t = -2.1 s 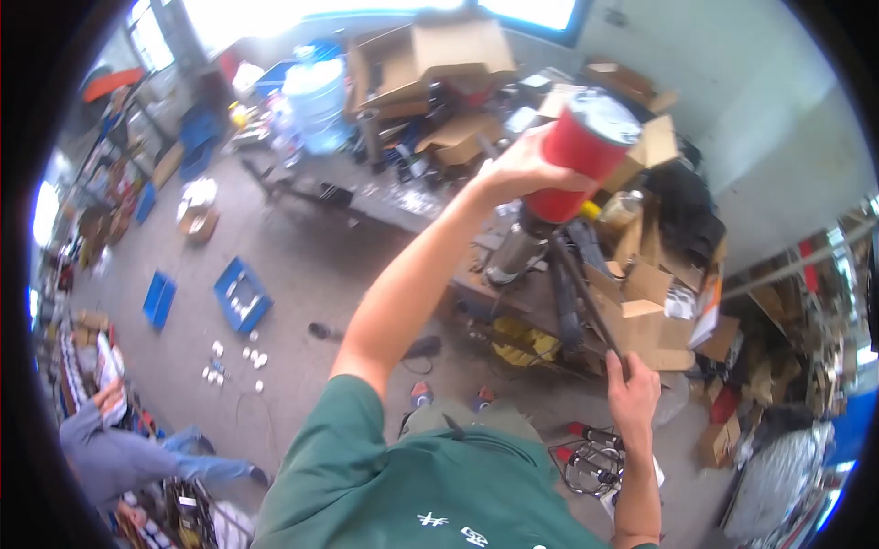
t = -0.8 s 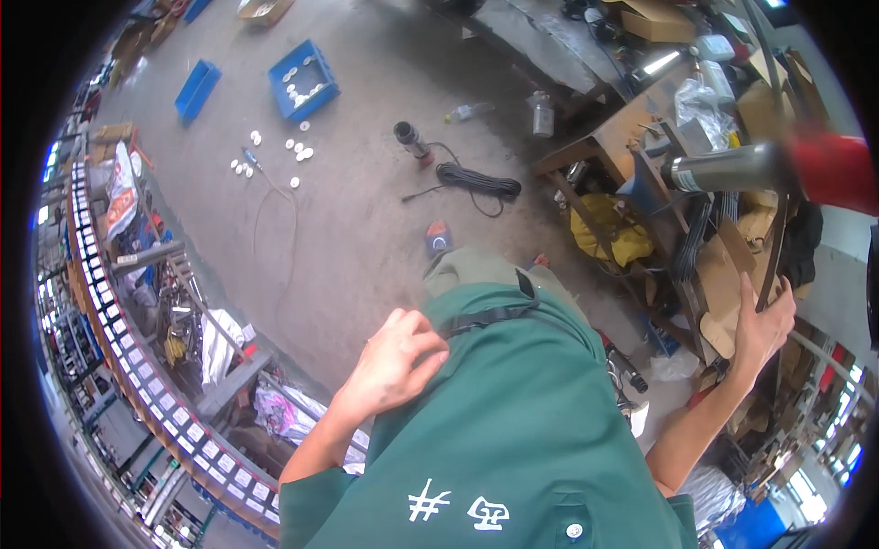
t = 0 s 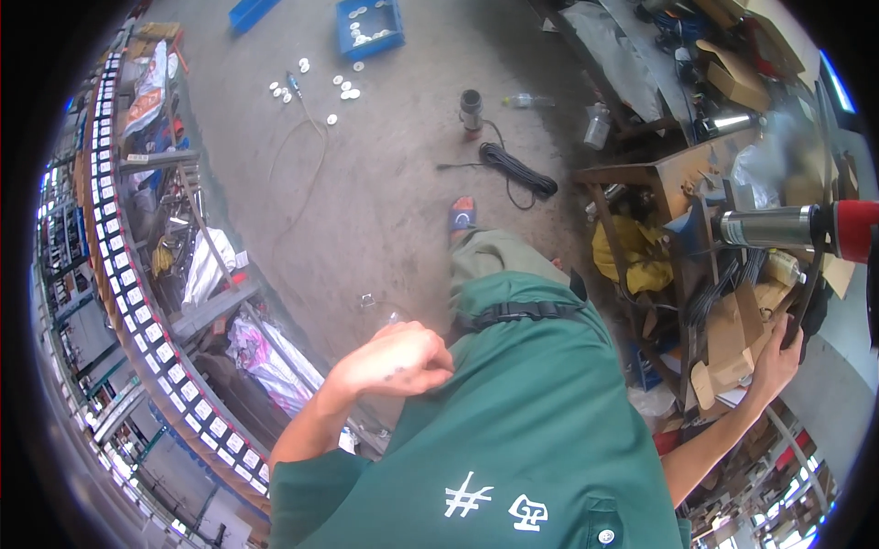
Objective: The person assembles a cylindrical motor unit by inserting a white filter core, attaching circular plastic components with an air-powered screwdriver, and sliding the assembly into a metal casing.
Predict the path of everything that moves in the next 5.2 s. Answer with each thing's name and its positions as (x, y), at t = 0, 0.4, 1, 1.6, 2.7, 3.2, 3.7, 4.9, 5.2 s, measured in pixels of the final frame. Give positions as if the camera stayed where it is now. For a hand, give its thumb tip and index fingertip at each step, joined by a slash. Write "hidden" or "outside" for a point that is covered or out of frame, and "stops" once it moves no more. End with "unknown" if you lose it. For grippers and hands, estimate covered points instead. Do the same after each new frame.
red and steel cylindrical pump body: (817, 228) (817, 228) (817, 228) (817, 228) (817, 228) (818, 214) (827, 273) stops
long dark metal bar: (819, 254) (817, 255) (813, 258) (814, 255) (794, 276) (790, 298) (789, 290) (808, 298) (811, 297)
left hand: (442, 376)/(443, 370) (455, 330)/(452, 316) (492, 272)/(489, 293) (549, 300)/(531, 317) (708, 238)/(705, 222) unknown
right hand: (786, 317)/(791, 318) (788, 320)/(787, 320) (784, 317)/(787, 316) (779, 312)/(781, 317) (771, 314)/(773, 323) (767, 339)/(764, 347) (768, 356)/(763, 365) (780, 379)/(772, 385) (784, 373)/(775, 381)

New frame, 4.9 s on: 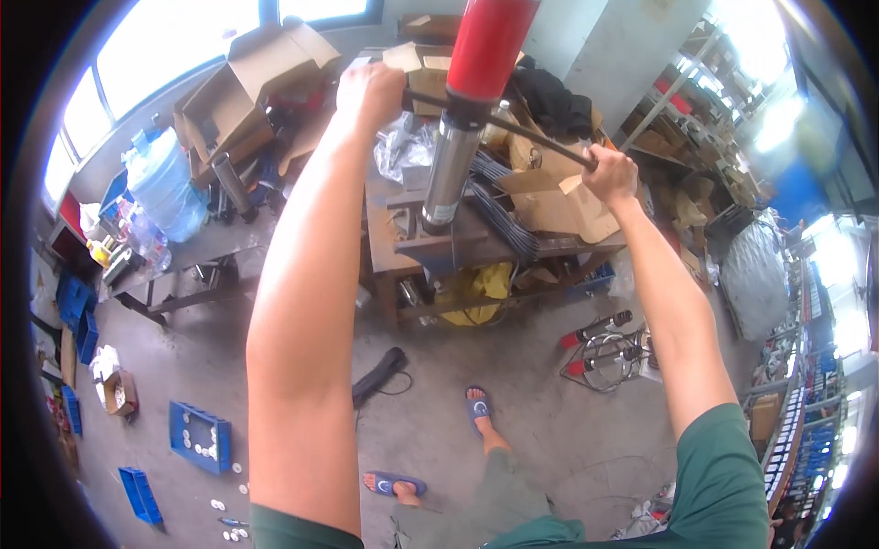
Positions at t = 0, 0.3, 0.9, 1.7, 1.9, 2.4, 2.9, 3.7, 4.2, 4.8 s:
red and steel cylindrical pump body: (468, 103) (468, 103) (468, 103) (468, 103) (468, 103) (468, 103) (468, 52) (424, 108) (395, 117) (423, 135)
long dark metal bar: (497, 121) (497, 119) (467, 107) (459, 164) (452, 68) (410, 78) (359, 104) (316, 23) (616, 149) (577, 225)
left hand: (384, 95)/(387, 93) (385, 93)/(383, 83) (372, 125)/(363, 114) (485, 147)/(460, 187) (506, 153)/(514, 180) (515, 120)/(472, 142) (514, 73)/(452, 44) (468, 137)/(415, 84) (410, 86)/(349, 94) (438, 108)/(380, 102)
right hand: (586, 150)/(593, 159) (581, 145)/(590, 155) (525, 102)/(529, 101) (495, 87)/(502, 82) (429, 51)/(435, 42) (318, 58)/(306, 57) (294, 101)/(287, 94) (354, 15)/(361, 13) (640, 210)/(642, 228) (600, 271)/(599, 288)

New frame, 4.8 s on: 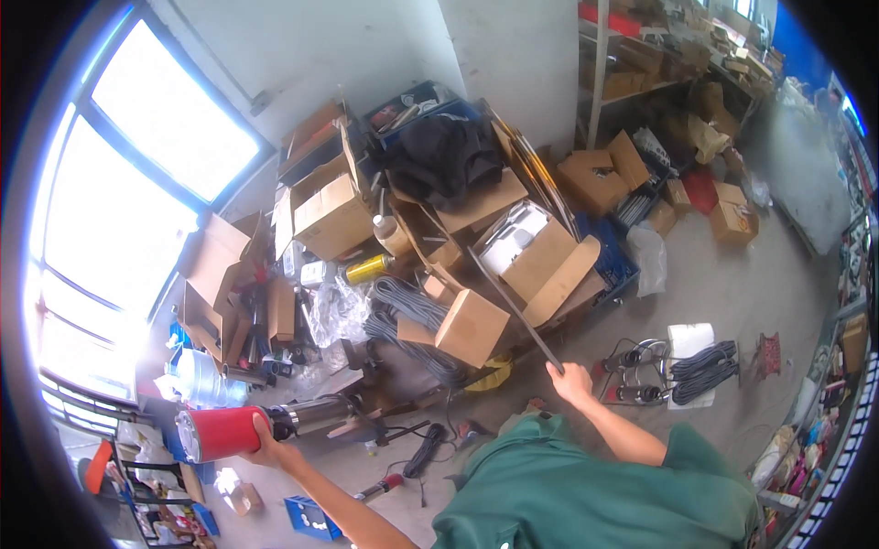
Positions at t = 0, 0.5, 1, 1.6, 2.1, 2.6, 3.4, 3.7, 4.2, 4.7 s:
red and steel cylindrical pump body: (265, 425) (254, 411) (230, 440) (293, 414) (377, 423) (360, 475) (418, 466) (429, 454) (457, 454) (462, 452)
long dark metal bar: (516, 310) (525, 340) (499, 363) hidden hidden hidden hidden hidden hidden hidden
black pump end cap: (358, 404) (368, 405) (383, 408) (570, 487) (616, 347) (490, 378) (429, 414) (447, 407) hidden hidden
left hand: (254, 414)/(233, 423) (245, 386)/(229, 403) (191, 475)/(177, 407) (338, 367)/(369, 348) (431, 396)/(459, 384) (425, 447)/(436, 428) (449, 463)/(451, 444) (458, 459)/(460, 443) (469, 437)/(477, 433) (477, 435)/(484, 429)
right hand: (548, 365)/(558, 376) (533, 362)/(543, 357) (502, 336)/(520, 320) (536, 517)/(542, 482) (546, 345)/(563, 412) (484, 405)/(433, 405) (431, 451)/(384, 450) (426, 415)/(417, 441) (402, 362)/(391, 352) (477, 450)/(453, 430)

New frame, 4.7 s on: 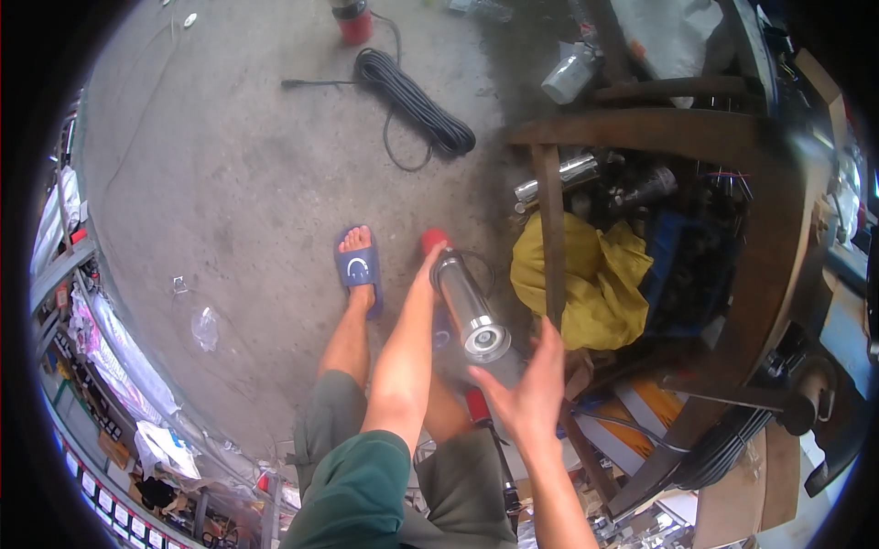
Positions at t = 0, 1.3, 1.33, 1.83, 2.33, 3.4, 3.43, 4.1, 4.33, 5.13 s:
red and steel cylindrical pump body: (460, 291) (456, 290) (455, 289) (463, 292) (464, 293) (433, 267) stops
white cylindrical core with shaft: (485, 340) (472, 335) (471, 335) (477, 340) (477, 350) (483, 458) (526, 470) hidden hidden hidden
white plastic end sleeve: hidden hidden hidden hidden hidden (512, 536) (563, 548) hidden hidden hidden
left hand: (442, 236)/(453, 256) (424, 277)/(456, 274) (424, 277)/(456, 273) (430, 273)/(463, 268) (423, 271)/(465, 266) (363, 312)/(364, 314) (378, 314)/(379, 313) unknown
right hand: (477, 367)/(545, 320) (445, 353)/(489, 313) (444, 352)/(488, 312) (452, 349)/(498, 310) (456, 364)/(493, 316) (463, 496)/(532, 459) (493, 514)/(570, 477) unknown

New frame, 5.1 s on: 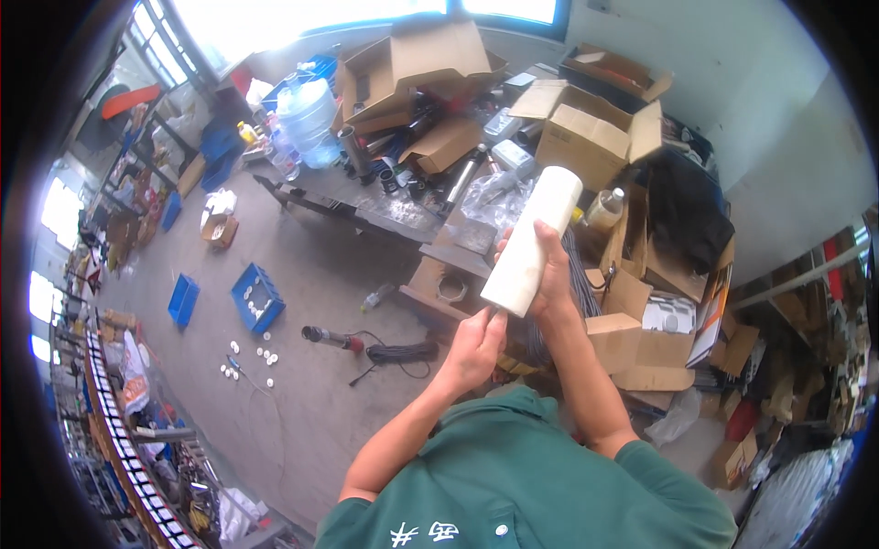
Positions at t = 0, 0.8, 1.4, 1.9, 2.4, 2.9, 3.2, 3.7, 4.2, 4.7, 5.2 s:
white cylindrical core with shaft: (533, 242) (498, 195) (450, 325) (395, 364) (304, 443) (222, 470) (185, 437) (137, 404) (161, 390) (218, 393) (215, 385)
white plastic end sleeve: (559, 185) (503, 151) (457, 272) (475, 224) (357, 316) hidden hidden hidden hidden hidden hidden
blue air screwdriver with hose: (235, 364) (235, 364) (235, 364) (235, 364) (235, 364) (235, 364) (235, 364) (235, 364) (235, 364) (241, 360) (244, 342)
small dark metal shaft coupling: (494, 312) hidden hidden hidden (349, 475) (249, 467) (195, 438) (148, 393) (164, 403) hidden hidden
left hand: (504, 316)/(502, 320) (417, 359)/(417, 359) (470, 346)/(449, 312) (414, 389)/(386, 353) (272, 439)/(295, 426) (205, 474)/(218, 458) (180, 441)/(188, 427) (125, 406)/(136, 399) (156, 385)/(164, 385) (215, 402)/(219, 393) (217, 388)/(216, 382)
right hand: (540, 222)/(515, 224) (479, 200)/(493, 186) (455, 302)/(464, 260) (472, 230)/(488, 207) (350, 448)/(354, 450) (251, 472)/(256, 465) (191, 442)/(184, 431) unknown

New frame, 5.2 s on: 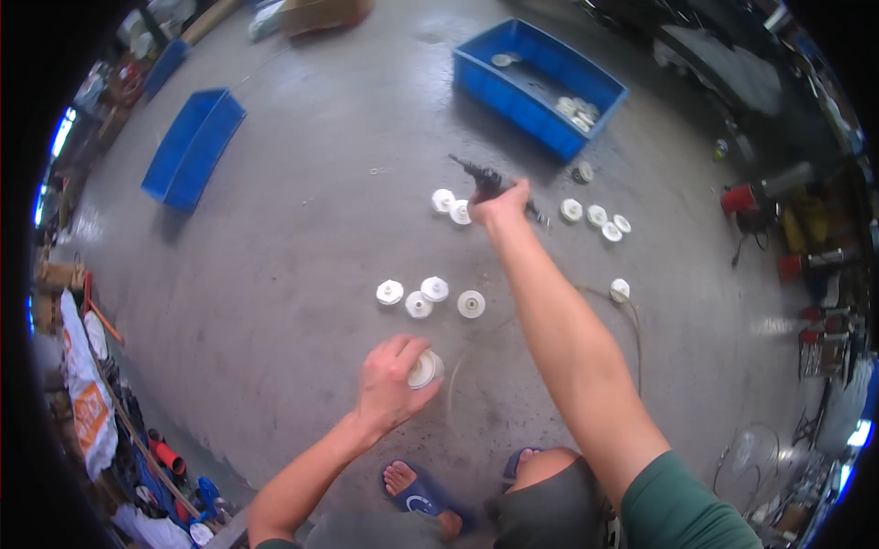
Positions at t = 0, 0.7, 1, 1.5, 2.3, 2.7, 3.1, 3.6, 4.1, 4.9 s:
white cylindrical core with shaft: (422, 368) (453, 369) (456, 371) (457, 371) hidden hidden hidden (472, 391) (465, 385) (507, 383)
blue air screwdriver with hose: (497, 187) (535, 347) (538, 349) (556, 346) (603, 415) (617, 397) (652, 397) (641, 340) (605, 345) (617, 351)
small dark metal shaft coupling: hidden hidden hidden (516, 365) hidden hidden hidden (456, 396) (456, 390) (514, 299)
left hand: (433, 378)/(427, 349) (562, 375)/(518, 361) (558, 365)/(525, 362) (534, 373)/(522, 365) (525, 383)/(523, 377) (529, 374)/(522, 376) (517, 381)/(510, 376) (459, 401)/(459, 394) (456, 396)/(452, 390) (509, 310)/(504, 300)
right hand: (516, 174)/(497, 179) (521, 345)/(534, 333) (518, 352)/(533, 340) (532, 350)/(538, 332) (542, 395)/(558, 366) (557, 376)/(574, 342) (589, 372)/(609, 329) (669, 332)/(642, 317) (625, 337)/(616, 329) (508, 407)/(528, 365)

